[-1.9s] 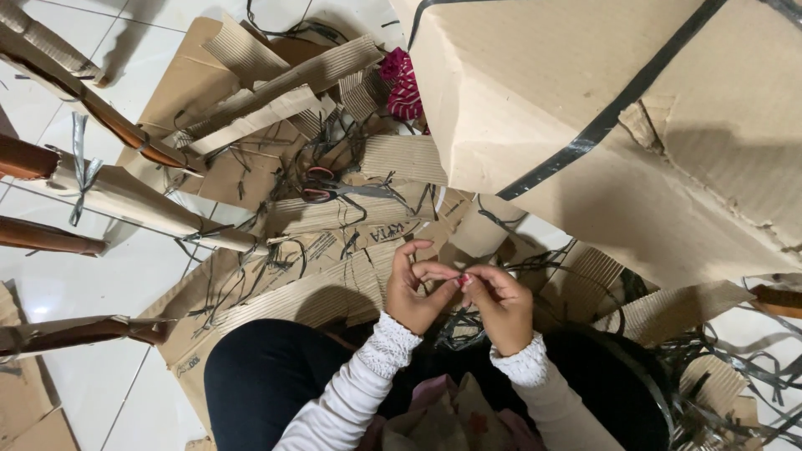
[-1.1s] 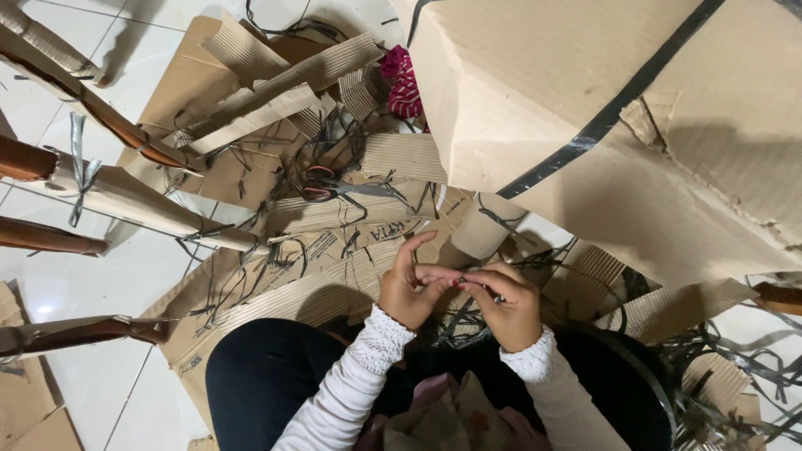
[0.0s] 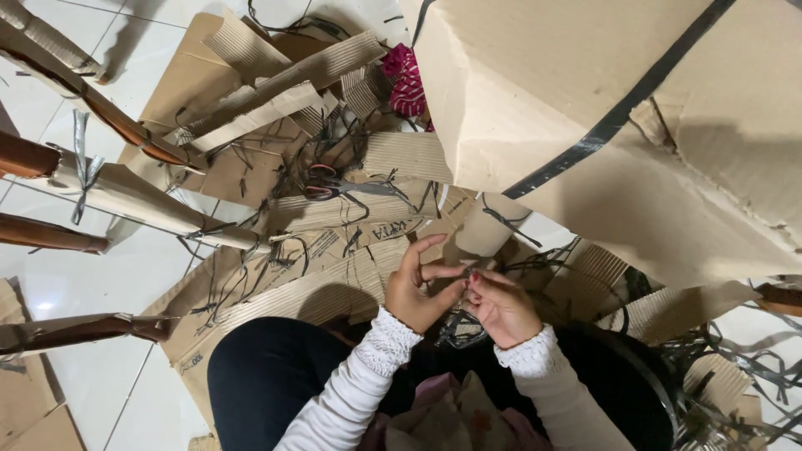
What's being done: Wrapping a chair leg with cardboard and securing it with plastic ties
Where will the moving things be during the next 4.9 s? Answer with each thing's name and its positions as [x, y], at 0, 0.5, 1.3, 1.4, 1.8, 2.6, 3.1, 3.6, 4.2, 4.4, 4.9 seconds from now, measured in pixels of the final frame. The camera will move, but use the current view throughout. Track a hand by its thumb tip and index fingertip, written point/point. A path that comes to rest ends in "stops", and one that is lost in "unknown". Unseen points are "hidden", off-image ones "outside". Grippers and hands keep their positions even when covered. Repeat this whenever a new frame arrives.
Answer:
black plastic tie: [467, 278] [455, 275] [454, 285] [454, 293] [452, 309] [464, 282] [467, 282] [466, 288] [467, 283] stops
left hand: [460, 283]/[440, 234] [451, 269]/[426, 247] [457, 293]/[464, 291] [452, 280]/[458, 279] [449, 277]/[449, 266] [460, 279]/[462, 269] [468, 280]/[468, 273] [466, 279]/[466, 273] [468, 283]/[465, 267] [470, 280]/[466, 261] [469, 276]/[461, 252]
right hand: [469, 274]/[465, 274] [458, 284]/[452, 280] [455, 327]/[440, 322] [454, 335]/[442, 334] [450, 361]/[441, 346] [467, 284]/[472, 276] [467, 285]/[471, 279] [473, 289]/[478, 279] [474, 287]/[473, 282] [477, 284]/[477, 279] [474, 280]/[478, 278]

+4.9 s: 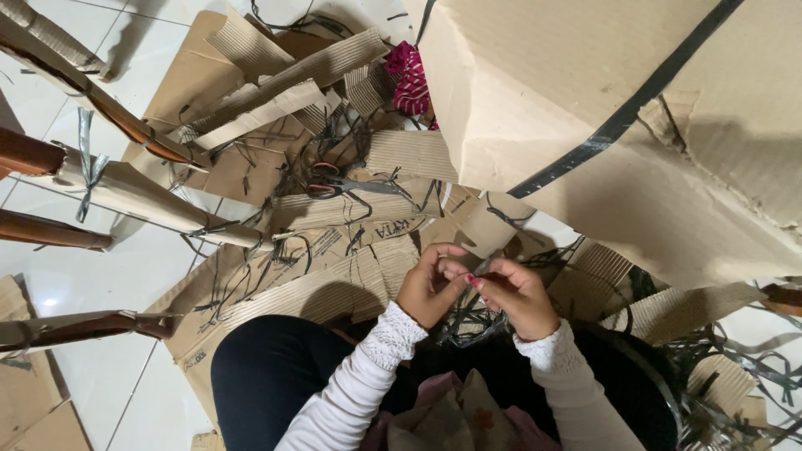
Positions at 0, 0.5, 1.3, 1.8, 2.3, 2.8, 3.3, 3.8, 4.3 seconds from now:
black plastic tie: [474, 279] [475, 272] [488, 283] [492, 287] [486, 284] [482, 292] [505, 271] [475, 218] [478, 222]
left hand: [472, 278]/[465, 253] [438, 256]/[437, 248] [469, 299]/[462, 306] [484, 311]/[478, 330] [458, 305]/[455, 317] [462, 293]/[453, 306] [443, 302]/[432, 293] [439, 219]/[429, 223] [429, 210]/[436, 206]
right hand: [478, 282]/[482, 280] [510, 262]/[505, 258] [511, 275]/[513, 287] [504, 250]/[532, 269] [513, 285]/[513, 261] [503, 296]/[501, 301] [597, 256]/[607, 243] [509, 225]/[513, 222] [505, 242]/[511, 231]

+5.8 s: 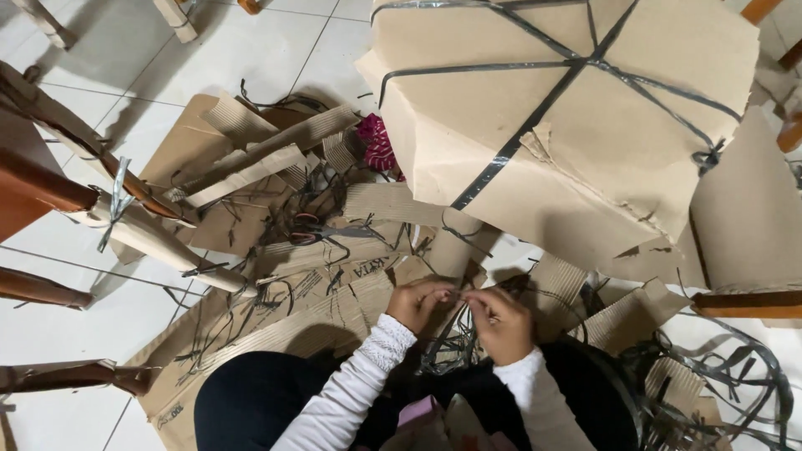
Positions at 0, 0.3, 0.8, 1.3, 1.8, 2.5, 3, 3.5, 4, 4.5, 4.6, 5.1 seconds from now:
black plastic tie: [459, 293] [466, 306] [467, 295] [464, 252] [451, 257] [452, 284] [460, 300] [457, 302] [450, 293] [444, 291] stops
left hand: [447, 292]/[455, 286] [449, 302]/[459, 300] [423, 275]/[426, 270] [420, 269]/[420, 257] [407, 244]/[415, 244] [420, 279]/[418, 272] [459, 312]/[472, 301] [452, 309]/[462, 301] [443, 292]/[451, 286] [440, 282]/[448, 279] [441, 282]/[447, 281] [440, 277]/[442, 278]
right hand: [470, 301]/[463, 295] [459, 308]/[456, 278] [507, 311]/[511, 310] [509, 258]/[512, 267] [475, 268]/[485, 262] [476, 294]/[471, 289] [463, 323]/[456, 313] [457, 313]/[458, 304] [467, 305]/[463, 295] [447, 304]/[444, 302] [439, 308]/[447, 298] [450, 303]/[443, 298]

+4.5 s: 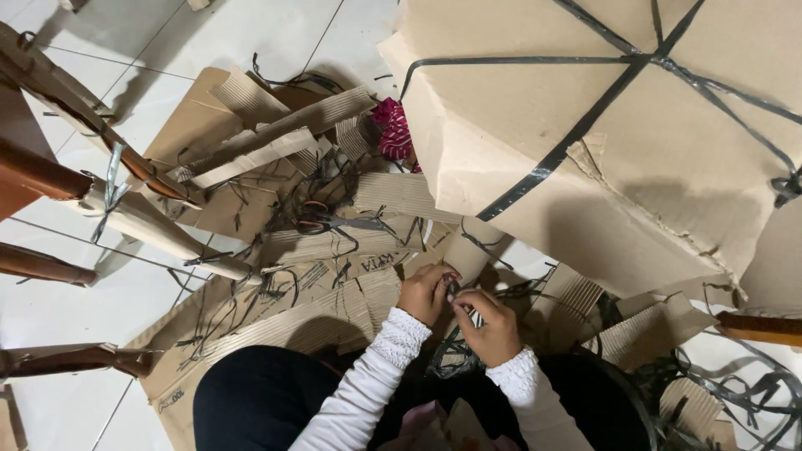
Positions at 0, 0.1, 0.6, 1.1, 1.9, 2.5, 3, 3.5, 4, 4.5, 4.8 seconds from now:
black plastic tie: [451, 288] [451, 289] [450, 284] [453, 295] [448, 284] [460, 278] [468, 281] [470, 283] [455, 280] stops
left hand: [446, 277]/[455, 275] [447, 278]/[454, 276] [448, 272]/[448, 273] [452, 306]/[453, 311] [428, 268]/[434, 287] [424, 263]/[431, 281] [435, 265]/[444, 277] [449, 293]/[459, 282] [451, 283]/[455, 280] [454, 272]/[452, 273] [454, 268]/[450, 269]
right hand: [454, 302]/[450, 301] [445, 305]/[454, 296] [457, 301]/[449, 295] [460, 305]/[455, 299] [462, 304]/[456, 314] [488, 286]/[481, 297] [484, 293]/[481, 304] [477, 307]/[475, 315] [457, 289]/[460, 276] [465, 283]/[457, 278] [459, 286]/[450, 279]

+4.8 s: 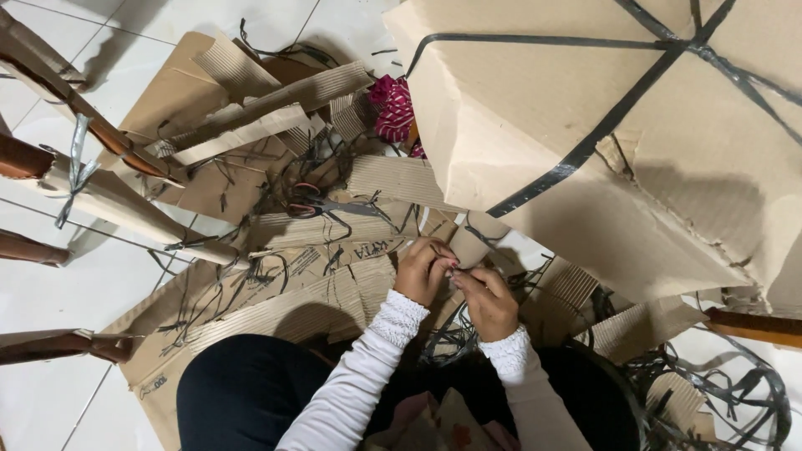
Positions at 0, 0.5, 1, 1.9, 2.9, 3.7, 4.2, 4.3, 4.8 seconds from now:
left hand: [456, 258]/[452, 259] [460, 256]/[446, 257] [465, 271]/[460, 262] [449, 275]/[449, 270] [444, 258]/[444, 259] [423, 335]/[421, 276] [443, 382]/[434, 368] [444, 379]/[432, 372] [446, 336]/[459, 328]
right hand: [461, 277]/[452, 270] [469, 278]/[453, 268] [469, 273]/[463, 269] [457, 282]/[456, 274] [477, 280]/[479, 276] [491, 313]/[492, 304] [480, 291]/[480, 289] [481, 281]/[485, 283] [509, 284]/[510, 275]

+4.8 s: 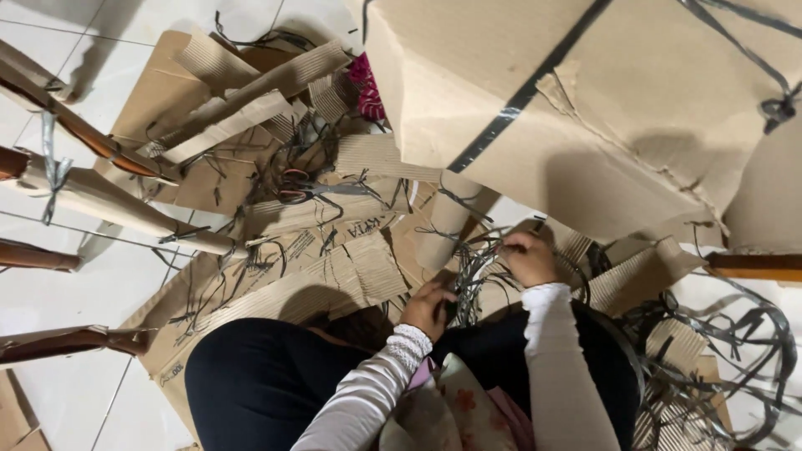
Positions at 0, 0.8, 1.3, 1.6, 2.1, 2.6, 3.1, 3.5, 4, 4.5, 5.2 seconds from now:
red-and-black-handled scissors: [317, 189] [317, 189] [317, 189] [317, 189] [317, 189] [321, 218] [335, 223] [326, 237] [408, 289] [389, 272] [393, 311]
black plastic tie: [482, 257] [420, 275] [387, 302] [365, 273] hidden hidden hidden [350, 267] [326, 256] [354, 264] [317, 246]
left hand: [442, 308]/[454, 299] [380, 261]/[385, 259] [363, 311]/[359, 306] [365, 299]/[365, 291] [358, 272]/[349, 279] [351, 256]/[350, 240] [345, 238]/[343, 227] [335, 244]/[336, 234] [313, 241]/[297, 211] [350, 242]/[350, 219] [307, 229]/[298, 211]
right hand: [501, 253]/[501, 244] [447, 297]/[430, 296] [390, 319]/[377, 281] [358, 260]/[352, 252] [350, 221]/[355, 209] [362, 226]/[361, 214] [348, 226]/[346, 196] [351, 282]/[352, 261] [418, 312]/[423, 291] [369, 307]/[374, 288] [400, 342]/[408, 332]

